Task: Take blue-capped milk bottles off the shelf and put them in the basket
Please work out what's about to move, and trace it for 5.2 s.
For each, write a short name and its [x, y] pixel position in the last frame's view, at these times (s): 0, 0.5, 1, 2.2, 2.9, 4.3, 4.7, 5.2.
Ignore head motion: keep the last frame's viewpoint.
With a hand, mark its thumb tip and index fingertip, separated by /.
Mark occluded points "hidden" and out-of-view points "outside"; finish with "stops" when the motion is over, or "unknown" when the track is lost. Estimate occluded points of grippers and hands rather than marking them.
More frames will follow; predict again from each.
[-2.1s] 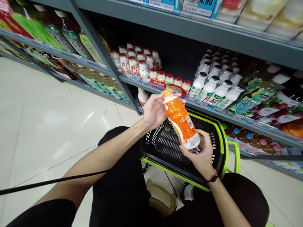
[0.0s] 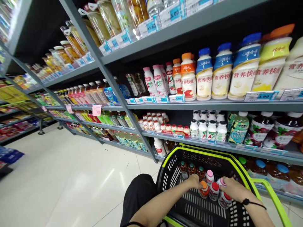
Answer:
orange-capped milk drink bottle: [188, 78] [188, 78] hidden [191, 157] [191, 160] stops
right hand: [222, 185]/[222, 185] [224, 187]/[223, 187] [222, 185]/[220, 185] [190, 178]/[191, 164] [190, 185]/[194, 172] stops

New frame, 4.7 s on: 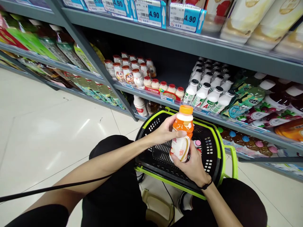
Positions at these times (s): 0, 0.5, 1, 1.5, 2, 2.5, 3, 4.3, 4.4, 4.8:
orange-capped milk drink bottle: [182, 134] [182, 134] [182, 134] [182, 134] [182, 134] [182, 134] [182, 134] [181, 129] stops
left hand: [188, 134]/[190, 121] [188, 134]/[189, 121] [189, 134]/[189, 121] [189, 134]/[189, 120] [189, 135]/[189, 122] [189, 135]/[189, 122] [189, 135]/[189, 122] [176, 107]/[181, 108] [173, 104]/[179, 106] [165, 99]/[176, 103]
right hand: [173, 155]/[181, 143] [173, 155]/[181, 142] [172, 156]/[181, 142] [173, 155]/[180, 143] [173, 155]/[181, 144] [172, 156]/[181, 143] [173, 156]/[181, 142] [196, 137]/[184, 137] [193, 139]/[190, 131] [189, 148]/[212, 138]

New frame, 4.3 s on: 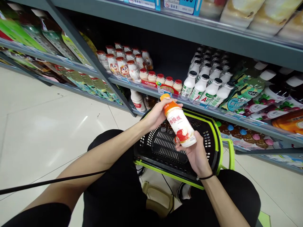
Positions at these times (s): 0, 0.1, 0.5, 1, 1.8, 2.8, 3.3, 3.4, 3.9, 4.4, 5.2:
orange-capped milk drink bottle: [179, 122] [179, 121] [180, 120] [179, 122] [183, 124] [189, 144] [188, 145] [188, 145] [187, 146] [182, 146] [182, 146]
left hand: [173, 99]/[178, 101] [170, 97]/[176, 99] [162, 92]/[174, 95] [155, 90]/[172, 91] [175, 106]/[175, 107] [183, 137]/[181, 134] unknown
right hand: [194, 130]/[182, 130] [190, 132]/[188, 125] [187, 141]/[210, 130] [182, 143]/[201, 130] [199, 129]/[186, 136] [195, 134]/[193, 135] [195, 135]/[192, 136] [193, 136]/[190, 137] [192, 138]/[189, 141] [189, 139]/[185, 141] [190, 135]/[185, 137]

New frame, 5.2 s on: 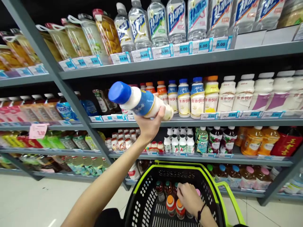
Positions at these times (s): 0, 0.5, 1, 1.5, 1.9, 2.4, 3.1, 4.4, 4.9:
blue-capped milk bottle: [141, 102] [167, 175] [169, 178] [171, 179] [169, 176] [173, 185] [176, 189] stops
left hand: [166, 108]/[153, 97] [172, 174]/[168, 169] [168, 184]/[167, 169] [158, 173]/[164, 161] [160, 175]/[162, 161] [158, 184]/[164, 165] [162, 188]/[165, 163] [163, 190]/[165, 167] [162, 188]/[165, 167]
right hand: [180, 189]/[178, 195] [172, 185]/[165, 185] [161, 200]/[166, 190] [167, 200]/[167, 189] [166, 195]/[165, 191] [177, 192]/[163, 201] [180, 187]/[159, 212] [180, 189]/[160, 220] [180, 188]/[161, 220]

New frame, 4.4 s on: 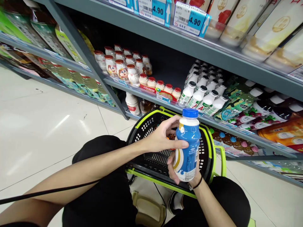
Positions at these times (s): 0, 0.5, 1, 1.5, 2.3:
right hand: [196, 147]/[168, 165] [195, 146]/[171, 166] [197, 148]/[172, 168] stops

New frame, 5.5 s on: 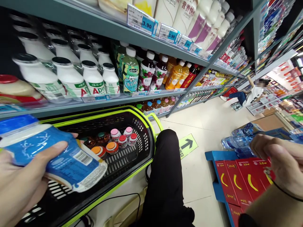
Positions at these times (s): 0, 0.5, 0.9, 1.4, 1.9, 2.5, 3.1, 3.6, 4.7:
blue-capped milk bottle: hidden [65, 158] [64, 160] [47, 156] [58, 151] [71, 143] [60, 140] [57, 139] [48, 143]

